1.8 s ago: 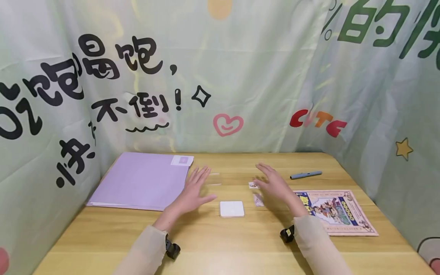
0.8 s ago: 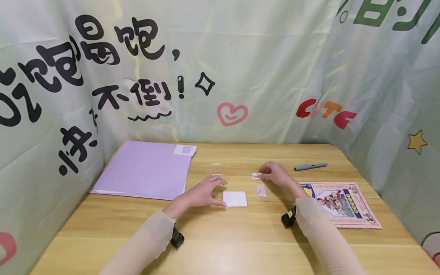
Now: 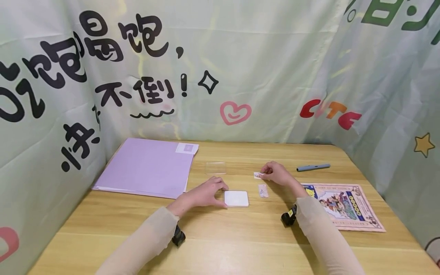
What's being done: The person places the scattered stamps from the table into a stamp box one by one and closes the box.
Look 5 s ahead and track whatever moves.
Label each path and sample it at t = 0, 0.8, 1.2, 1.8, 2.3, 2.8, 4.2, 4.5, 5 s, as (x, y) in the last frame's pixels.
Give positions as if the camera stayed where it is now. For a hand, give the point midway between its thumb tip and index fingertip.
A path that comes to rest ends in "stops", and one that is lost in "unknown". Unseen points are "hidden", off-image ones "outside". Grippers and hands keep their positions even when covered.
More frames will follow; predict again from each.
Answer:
white stamp with orange figure: (258, 176) (259, 176) (259, 175) (259, 176) (259, 177) (259, 177) (239, 188) (236, 192) (233, 196)
right hand: (265, 176) (265, 175) (265, 175) (266, 175) (266, 175) (265, 175) (246, 187) (242, 190) (238, 194)

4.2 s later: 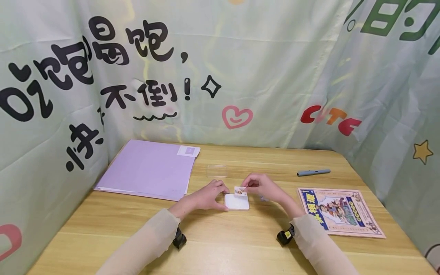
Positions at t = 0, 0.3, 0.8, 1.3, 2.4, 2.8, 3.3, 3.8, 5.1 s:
white stamp with orange figure: (240, 191) (237, 194) (233, 198) stops
right hand: (247, 190) (243, 193) (239, 197) (240, 197) (239, 199) (239, 199) (239, 199) (239, 199) (247, 195)

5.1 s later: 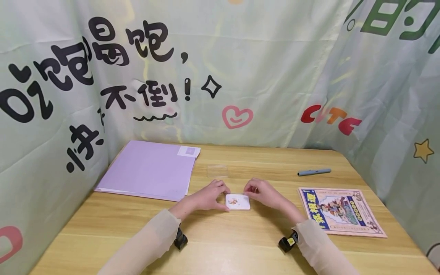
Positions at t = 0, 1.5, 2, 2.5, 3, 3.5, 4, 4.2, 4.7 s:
pale pink-purple stamp: hidden (265, 195) (264, 195) (264, 196) (264, 196) (262, 195) (258, 195) (255, 196) (249, 197)
right hand: (248, 195) (268, 192) (269, 193) (269, 193) (269, 192) (268, 192) (264, 192) (262, 192) (256, 193)

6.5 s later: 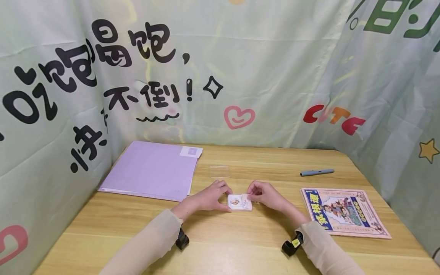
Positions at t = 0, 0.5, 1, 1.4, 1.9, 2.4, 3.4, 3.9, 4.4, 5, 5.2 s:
left hand: (236, 204) (236, 204) (236, 204) (236, 204) (236, 204) (236, 204) (236, 205) (234, 196) (224, 176) (218, 172) (217, 172)
right hand: (252, 197) (252, 197) (252, 197) (252, 197) (251, 198) (251, 199) (251, 198) (251, 188) (245, 177) (236, 171) (233, 171)

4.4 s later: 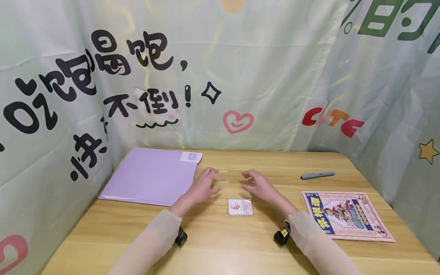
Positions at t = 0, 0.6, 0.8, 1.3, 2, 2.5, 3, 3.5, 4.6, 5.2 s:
clear plastic box lid: (220, 176) (220, 176) (220, 176) (220, 177) (223, 177) (231, 185) (237, 198) (240, 205) stops
left hand: (223, 180) (217, 177) (217, 176) (218, 178) (222, 177) (229, 186) (235, 200) (237, 207) stops
right hand: (245, 181) (236, 176) (233, 175) (230, 178) (235, 176) (243, 186) (249, 200) (251, 207) stops

